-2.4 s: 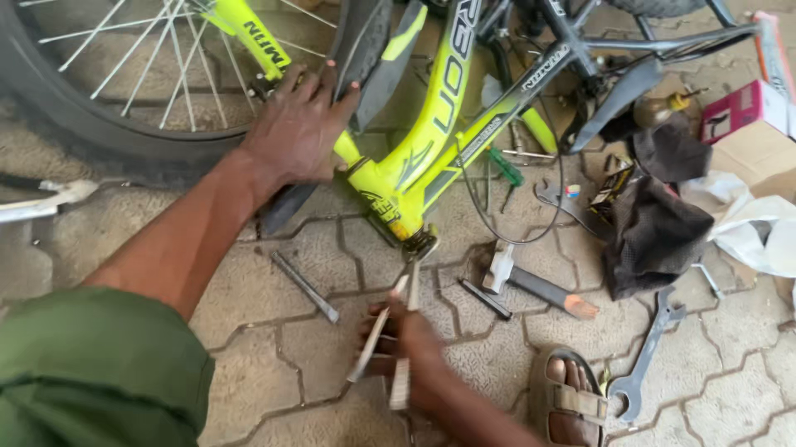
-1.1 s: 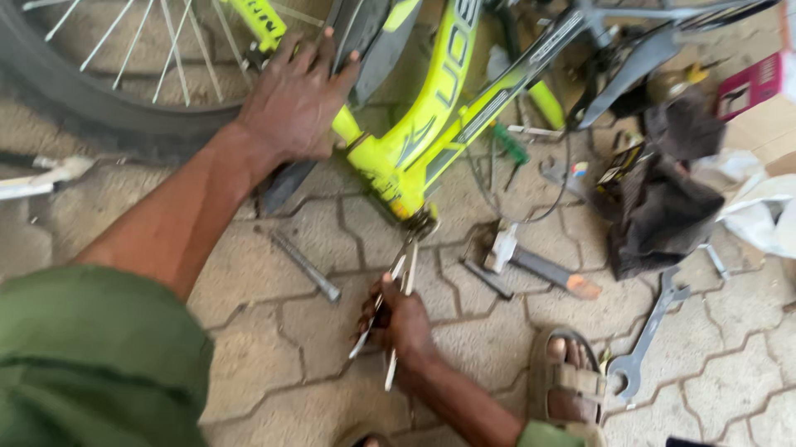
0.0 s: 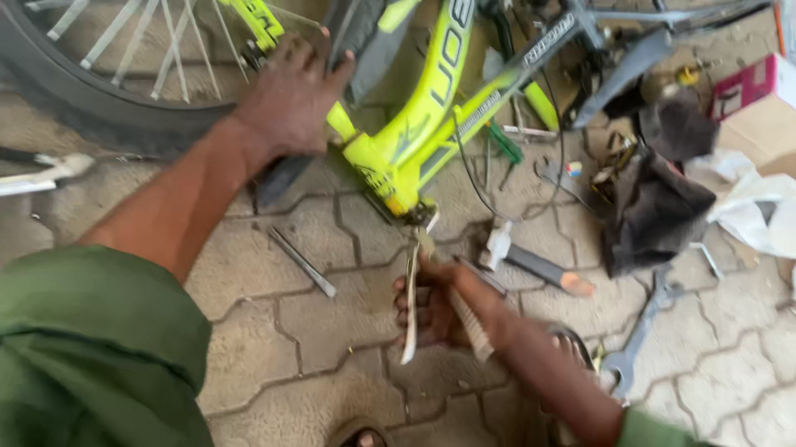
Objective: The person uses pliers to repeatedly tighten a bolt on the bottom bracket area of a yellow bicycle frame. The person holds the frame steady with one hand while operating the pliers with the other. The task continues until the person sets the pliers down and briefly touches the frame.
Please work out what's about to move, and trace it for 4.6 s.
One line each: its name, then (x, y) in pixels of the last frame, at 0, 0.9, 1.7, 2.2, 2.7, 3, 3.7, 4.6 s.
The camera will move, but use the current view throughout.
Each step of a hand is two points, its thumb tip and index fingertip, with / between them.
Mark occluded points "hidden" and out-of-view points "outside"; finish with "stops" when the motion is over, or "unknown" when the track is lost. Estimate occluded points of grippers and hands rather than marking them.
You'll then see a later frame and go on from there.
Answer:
silver slip-joint pliers: (425, 267) (394, 272) (401, 273) (434, 268) (403, 283) (432, 267) (444, 265) (422, 269)
left hand: (322, 140)/(347, 52) (331, 143)/(346, 50) (327, 140)/(348, 49) (326, 139)/(339, 74) (332, 150)/(344, 56) stops
right hand: (417, 258)/(399, 288) (380, 269)/(364, 287) (385, 277)/(369, 299) (426, 252)/(416, 286) (402, 269)/(381, 300) (419, 252)/(410, 284) (440, 258)/(415, 286) (417, 260)/(396, 289)

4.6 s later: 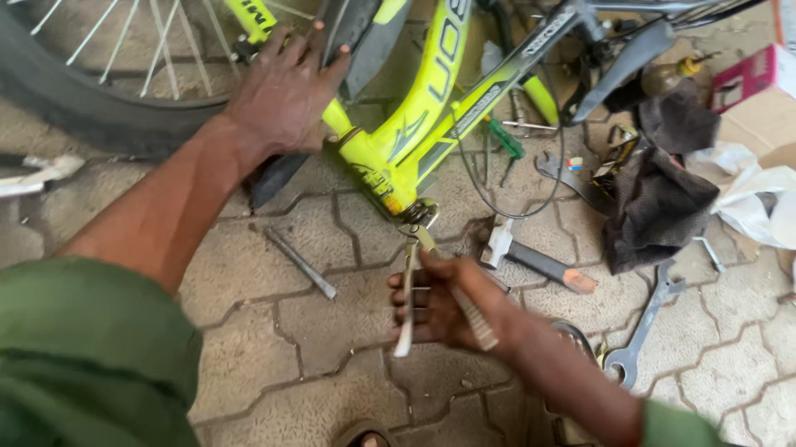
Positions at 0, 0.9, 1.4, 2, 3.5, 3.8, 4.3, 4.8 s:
silver slip-joint pliers: (425, 263) (437, 265) (415, 274) (425, 280) (432, 256) (394, 277) (434, 257) (399, 276)
right hand: (421, 254)/(400, 283) (426, 258)/(420, 292) (412, 273)/(378, 294) (426, 278)/(389, 296) (428, 249)/(406, 280) (377, 274)/(363, 289) (427, 249)/(414, 282) (391, 266)/(370, 293)

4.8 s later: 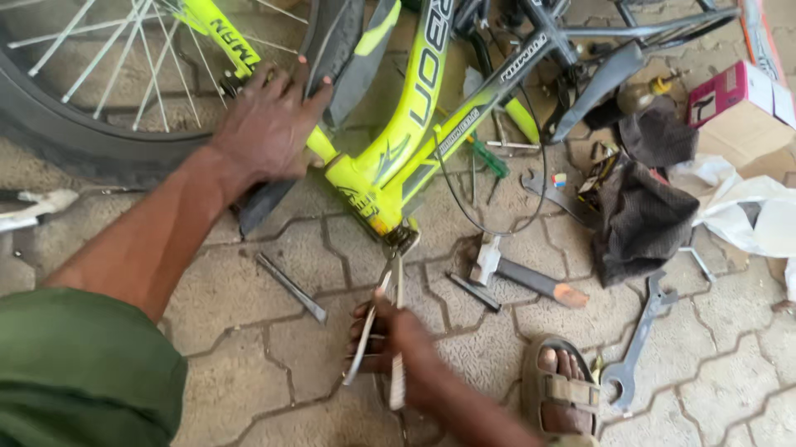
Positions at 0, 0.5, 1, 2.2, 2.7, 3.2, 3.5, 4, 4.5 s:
silver slip-joint pliers: (389, 296) (389, 300) (425, 271) (391, 291) (429, 283) (380, 295) (389, 293) (383, 289) (415, 273)
left hand: (309, 169)/(323, 80) (314, 168)/(325, 80) (311, 167)/(322, 77) (313, 165)/(325, 72) (313, 163)/(309, 118) (311, 154)/(321, 83) (312, 160)/(324, 74) stops
right hand: (381, 286)/(361, 313) (372, 295)/(364, 315) (416, 260)/(396, 297) (373, 296)/(360, 317) (428, 275)/(404, 310) (361, 297)/(353, 312) (389, 290)/(368, 315) (370, 290)/(354, 305) (410, 264)/(395, 299)

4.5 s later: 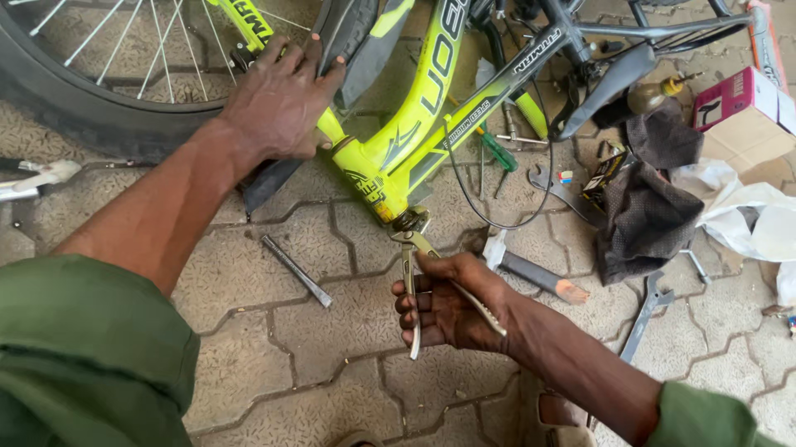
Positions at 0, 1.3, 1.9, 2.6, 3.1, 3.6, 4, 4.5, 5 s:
silver slip-joint pliers: (423, 264) (414, 281) (417, 274) (418, 270) (382, 282) (422, 274) (386, 285) (419, 271) (388, 287)
right hand: (418, 255)/(402, 290) (412, 287)/(381, 308) (418, 280)/(384, 299) (411, 280)/(384, 317) (363, 295)/(342, 315) (421, 272)/(401, 318) (372, 297)/(350, 323) (421, 275)/(396, 316) (377, 295)/(354, 319)

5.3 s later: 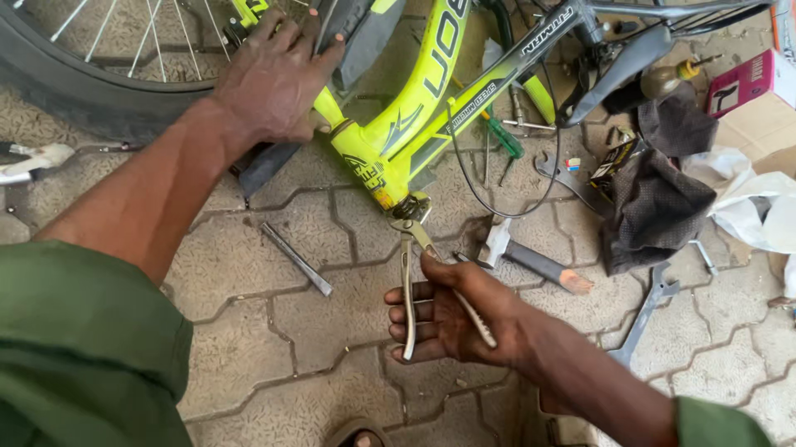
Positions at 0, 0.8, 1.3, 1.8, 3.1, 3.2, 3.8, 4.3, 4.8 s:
silver slip-joint pliers: (420, 261) (419, 257) (384, 269) (428, 251) (381, 269) (381, 268) (401, 272) (407, 270) (652, 246)
yellow and black bicycle: (432, 84) (430, 80) (429, 85) (435, 79) (437, 75) (437, 75) (436, 79) (437, 72) (446, 70)
left hand: (316, 131)/(335, 36) (317, 127)/(334, 40) (311, 132)/(335, 36) (319, 127)/(337, 28) (310, 131)/(335, 29) (313, 130)/(335, 28) (324, 127)/(337, 25) (326, 125)/(336, 21) (325, 121)/(333, 15)
right hand: (421, 260)/(390, 303) (417, 266)/(381, 299) (371, 279)/(351, 301) (429, 246)/(404, 289) (362, 277)/(343, 294) (367, 272)/(346, 291) (394, 265)/(376, 293) (397, 294)/(370, 305) (693, 299)/(697, 293)

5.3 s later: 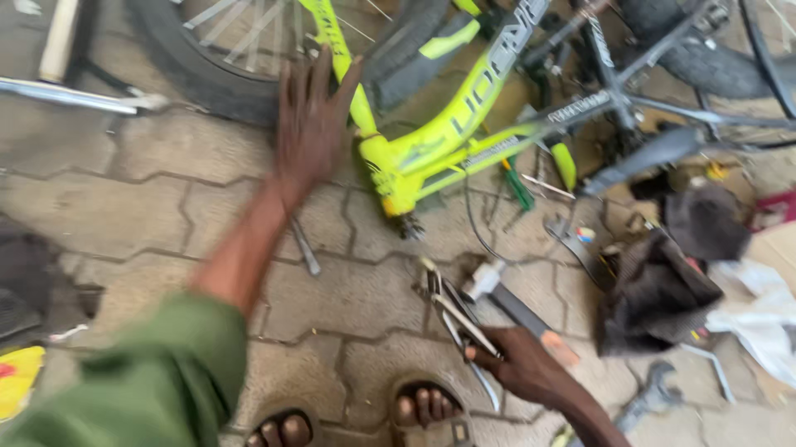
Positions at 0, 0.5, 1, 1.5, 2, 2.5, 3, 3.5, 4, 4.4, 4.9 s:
yellow and black bicycle: (458, 127) (458, 127) (458, 127) (454, 128) (455, 99) (461, 110) stops
oil bottle with yellow cap: (696, 176) (688, 179) (680, 182) (672, 185) (668, 163) (480, 184) (459, 192) (455, 183) (451, 180) (455, 180) (554, 198)
dark grey rag: (654, 293) (654, 293) (635, 287) (607, 250) stops
left hand: (359, 135)/(349, 65) (299, 224)/(277, 223) (334, 208)/(327, 200) (390, 185)/(378, 182) (388, 148)/(369, 140) (395, 162)/(372, 154) stops
right hand: (469, 355)/(481, 355) (507, 312)/(506, 316) (649, 212)/(689, 207) (638, 188)/(663, 180) (629, 181)/(669, 166) (493, 201)/(480, 169) (484, 197)/(458, 181) (489, 190)/(454, 174) (484, 188)/(455, 170) (484, 192)/(459, 170) (536, 229)/(563, 192)

